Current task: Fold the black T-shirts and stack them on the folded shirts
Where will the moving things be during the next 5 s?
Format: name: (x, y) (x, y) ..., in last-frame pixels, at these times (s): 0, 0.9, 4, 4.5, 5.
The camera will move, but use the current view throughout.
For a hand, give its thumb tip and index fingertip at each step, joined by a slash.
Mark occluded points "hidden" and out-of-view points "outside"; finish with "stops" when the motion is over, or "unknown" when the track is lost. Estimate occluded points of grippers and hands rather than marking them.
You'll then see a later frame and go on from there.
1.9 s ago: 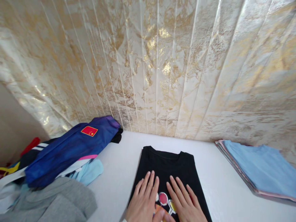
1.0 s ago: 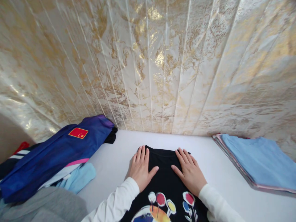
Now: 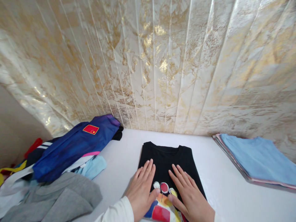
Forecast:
black T-shirt with colorful print: (167, 181) (167, 181) (269, 153) (258, 153) (266, 155)
left hand: (158, 188)/(157, 165) (163, 164)/(162, 149) (282, 198)/(271, 170) (281, 194)/(277, 172) unknown
right hand: (170, 193)/(169, 170) (161, 165)/(162, 151) (223, 140)/(218, 134) unknown

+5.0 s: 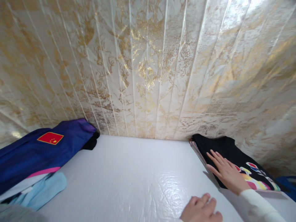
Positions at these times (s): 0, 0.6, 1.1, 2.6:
right hand: (210, 165)/(207, 153) (222, 175)/(216, 162) (226, 183)/(215, 168) (231, 180)/(222, 164)

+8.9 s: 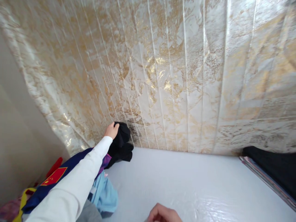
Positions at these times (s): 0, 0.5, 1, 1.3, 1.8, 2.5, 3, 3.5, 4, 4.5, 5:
plain black T-shirt: (120, 137) (171, 189) (178, 204) (178, 205) (180, 197) (184, 199) (181, 199) (178, 196) (195, 212) (205, 207) outside
left hand: (121, 124)/(119, 122) (147, 153)/(146, 152) (154, 177)/(151, 175) (152, 170)/(148, 171) (145, 154)/(144, 154) (143, 154)/(143, 152) (141, 154)/(141, 150) (149, 160)/(147, 165) (177, 187)/(181, 178) (166, 190)/(160, 184) (154, 194)/(158, 179)

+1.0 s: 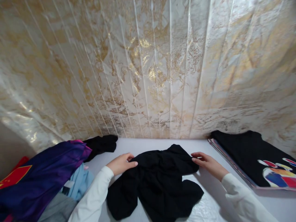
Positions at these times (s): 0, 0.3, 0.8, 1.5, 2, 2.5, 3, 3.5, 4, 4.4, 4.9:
plain black T-shirt: (157, 182) (158, 183) (159, 176) (162, 177) (160, 178) (158, 176) (171, 185) (178, 180) (191, 192) (191, 191) (183, 192)
left hand: (136, 163)/(134, 162) (135, 157)/(131, 159) (127, 143)/(126, 143) (126, 143)/(126, 142) (123, 143)/(124, 140) (132, 148)/(130, 153) (156, 168)/(160, 160) (146, 172)/(142, 168) (136, 178)/(140, 164) (148, 157)/(145, 160) (135, 159)/(131, 165)
right hand: (192, 159)/(191, 156) (194, 158)/(196, 161) (211, 141)/(211, 142) (213, 141)/(213, 142) (199, 150)/(196, 142) (185, 174)/(185, 179) (192, 184)/(181, 179) (218, 151)/(213, 148) (216, 169)/(212, 164) (212, 161)/(212, 163) (208, 158)/(208, 159)

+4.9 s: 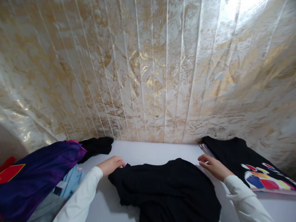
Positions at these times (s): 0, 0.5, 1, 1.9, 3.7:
plain black T-shirt: (173, 192) (172, 193) (171, 193) (164, 181) (166, 151)
left hand: (130, 160)/(126, 166) (132, 165)/(125, 165) (132, 166)/(129, 171) (127, 141)/(126, 143) (101, 73)/(100, 74)
right hand: (199, 161)/(199, 163) (192, 161)/(193, 162) (186, 162)/(187, 164) (198, 144)/(198, 148) (199, 64)/(201, 63)

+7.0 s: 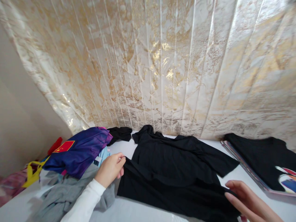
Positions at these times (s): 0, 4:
plain black T-shirt: (176, 173) (175, 187)
left hand: (126, 159)/(124, 166) (126, 215)/(135, 213)

